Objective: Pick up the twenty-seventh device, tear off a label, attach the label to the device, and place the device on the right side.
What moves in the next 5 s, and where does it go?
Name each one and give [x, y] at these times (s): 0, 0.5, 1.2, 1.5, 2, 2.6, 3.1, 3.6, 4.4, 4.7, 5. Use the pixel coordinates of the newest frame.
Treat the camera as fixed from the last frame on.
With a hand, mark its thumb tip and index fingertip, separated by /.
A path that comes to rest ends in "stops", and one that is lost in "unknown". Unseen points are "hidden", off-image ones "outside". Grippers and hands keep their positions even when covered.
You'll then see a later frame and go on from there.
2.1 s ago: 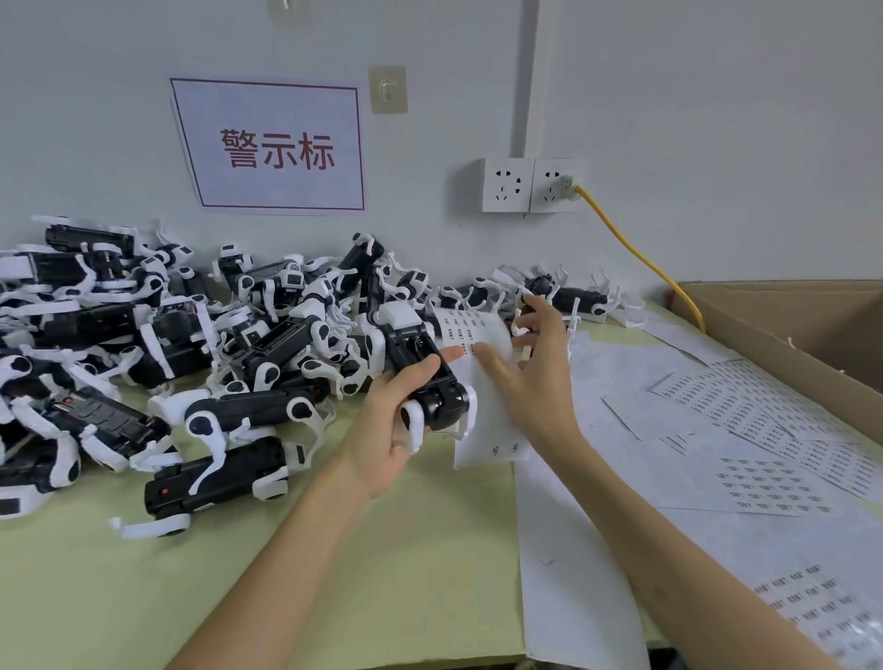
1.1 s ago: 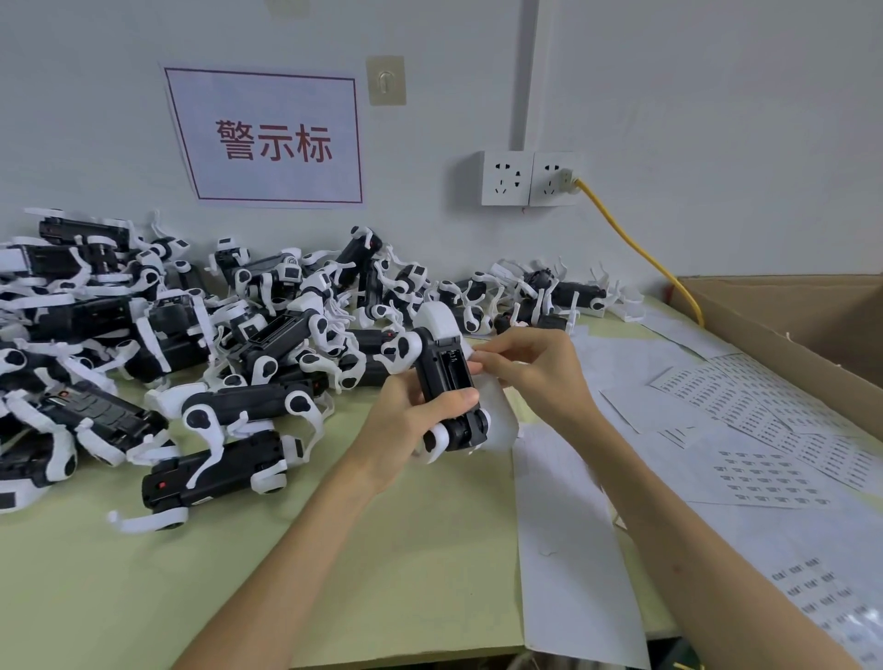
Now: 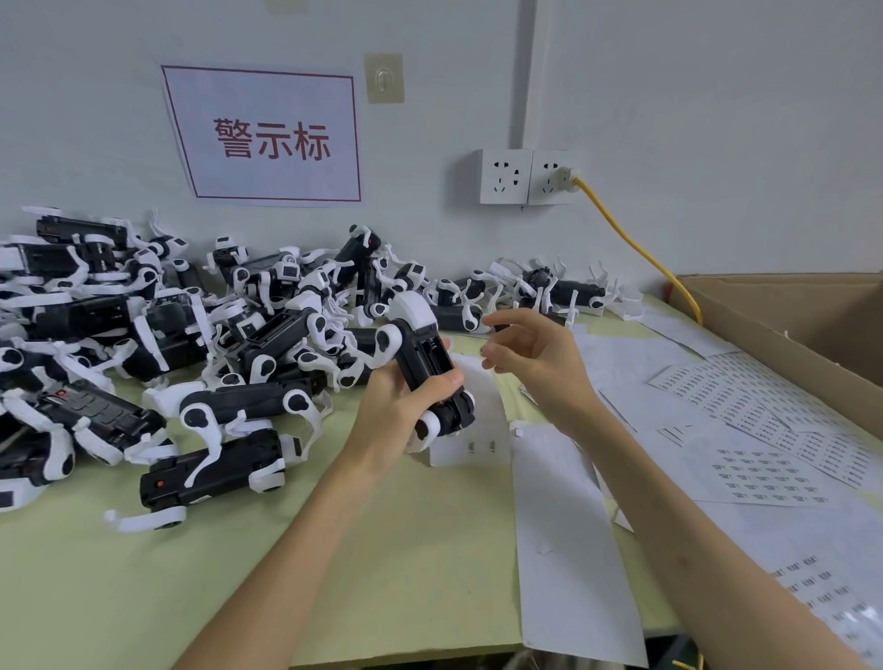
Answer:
black and white robot dog toy: [428, 370] [432, 372] [434, 369] [433, 369] [434, 370] [400, 350] [446, 306] [457, 383] [430, 363] [438, 365] [438, 367]
tiny sticker label: [483, 323] [481, 329] [479, 338] hidden hidden hidden hidden hidden [458, 357] [456, 346] [456, 348]
left hand: [455, 373]/[458, 354] [466, 371]/[473, 375] [462, 371]/[474, 363] [466, 375]/[478, 363] [464, 374]/[473, 361] [386, 330]/[429, 336] [442, 377]/[442, 324] [465, 359]/[474, 379] [429, 345]/[453, 346] [436, 351]/[456, 349] [438, 354]/[455, 348]
right hand: [488, 350]/[485, 326] [468, 361]/[468, 340] [478, 343]/[473, 347] [475, 348]/[458, 350] [473, 347]/[462, 349] [464, 346]/[469, 300] [496, 318]/[493, 306] [479, 335]/[475, 309] [460, 353]/[462, 359] stops

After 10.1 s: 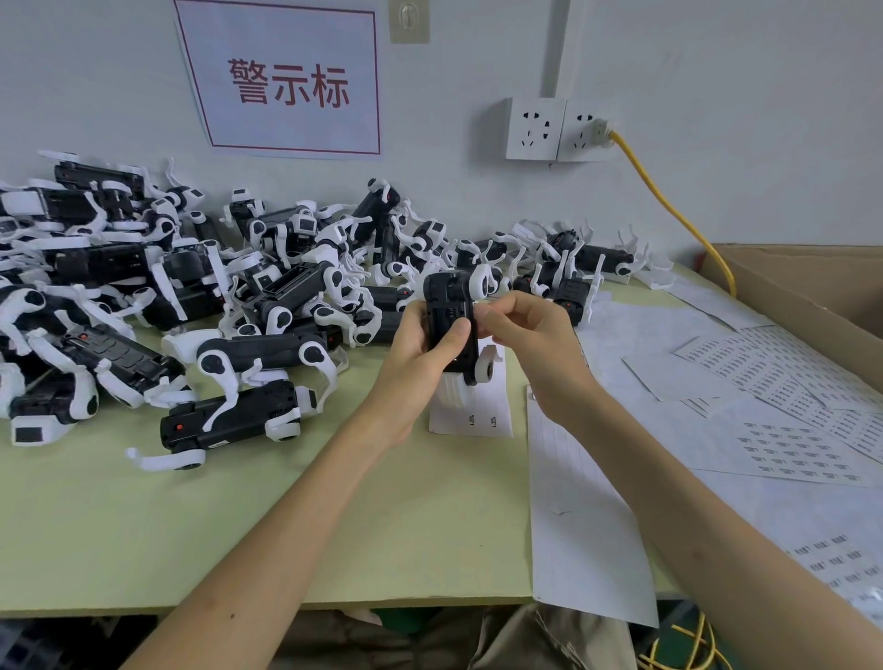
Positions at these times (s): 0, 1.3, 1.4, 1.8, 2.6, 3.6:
black and white robot dog toy: [451, 329] [437, 322] [437, 321] [441, 319] [464, 355] outside
left hand: [466, 322]/[459, 311] [426, 295]/[447, 295] [421, 298]/[450, 298] [428, 299]/[452, 297] [430, 300]/[473, 338] [456, 348]/[482, 356]
right hand: [476, 308]/[481, 327] [420, 371]/[440, 291] [420, 371]/[441, 289] [424, 364]/[448, 287] [509, 344]/[475, 319] [669, 286]/[644, 271]

